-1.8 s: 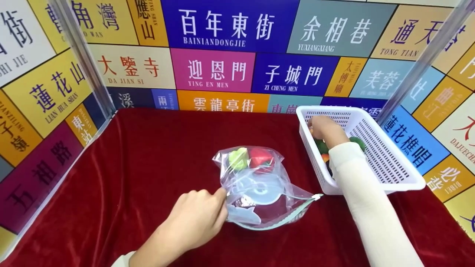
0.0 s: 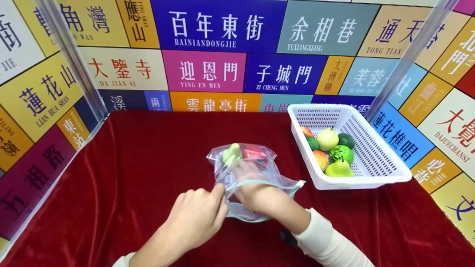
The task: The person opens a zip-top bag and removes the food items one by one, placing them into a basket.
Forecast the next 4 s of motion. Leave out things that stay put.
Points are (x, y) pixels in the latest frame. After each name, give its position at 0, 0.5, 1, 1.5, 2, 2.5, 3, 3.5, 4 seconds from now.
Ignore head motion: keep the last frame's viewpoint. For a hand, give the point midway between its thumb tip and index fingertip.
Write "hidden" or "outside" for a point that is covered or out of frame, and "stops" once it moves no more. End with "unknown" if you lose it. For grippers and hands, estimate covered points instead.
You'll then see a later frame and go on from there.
red bell pepper: (254, 155) (254, 154) (255, 154) (254, 165) (253, 179) (252, 195) (251, 204) (253, 204) (259, 205)
right hand: (238, 179) (252, 156) (253, 154) (247, 156) (248, 169) (249, 189) (251, 199) (257, 206) (264, 209)

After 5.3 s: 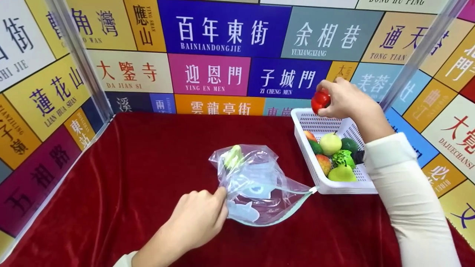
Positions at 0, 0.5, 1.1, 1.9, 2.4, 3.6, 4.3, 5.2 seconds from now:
clear zip-top bag: (255, 185) (255, 185) (254, 185) (253, 184) (252, 185) (252, 185) (248, 181) (239, 174)
red bell pepper: (321, 102) (332, 106) (323, 120) (318, 135) (318, 135) (321, 139) stops
light green chayote: (233, 158) (233, 158) (233, 158) (233, 158) (233, 158) (233, 158) (233, 158) (219, 155)
right hand: (322, 99) (330, 101) (323, 116) (321, 133) (322, 132) unknown

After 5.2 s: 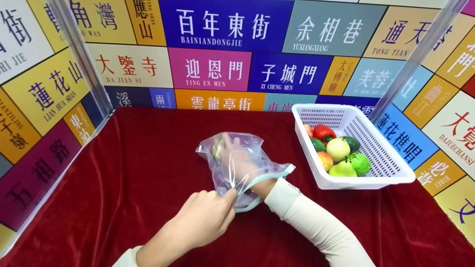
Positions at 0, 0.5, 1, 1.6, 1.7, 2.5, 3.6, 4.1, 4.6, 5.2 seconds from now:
clear zip-top bag: (240, 169) (237, 170) (240, 170) (243, 172) (243, 172) (248, 172) stops
light green chayote: (220, 150) (217, 154) (220, 158) (230, 177) (231, 180) (250, 203) (328, 93) (341, 111) (339, 127) (337, 129)
left hand: (234, 202) (233, 201) (232, 199) (228, 195) (228, 195) (228, 195) (226, 196) (225, 194) stops
right hand: (225, 148) (223, 154) (227, 157) (238, 172) (241, 176) (259, 198) (329, 94) (347, 106) (348, 122) (346, 125)

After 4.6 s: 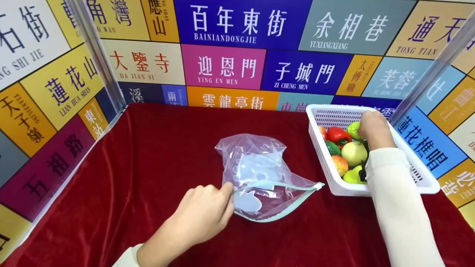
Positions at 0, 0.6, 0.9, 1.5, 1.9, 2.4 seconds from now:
clear zip-top bag: (260, 178) (260, 178) (259, 178) (259, 180) (257, 177) (225, 168)
left hand: (232, 196) (232, 195) (232, 196) (233, 195) (224, 184) (183, 164)
right hand: (366, 125) (365, 129) (367, 119) (331, 138) (299, 142) (291, 146)

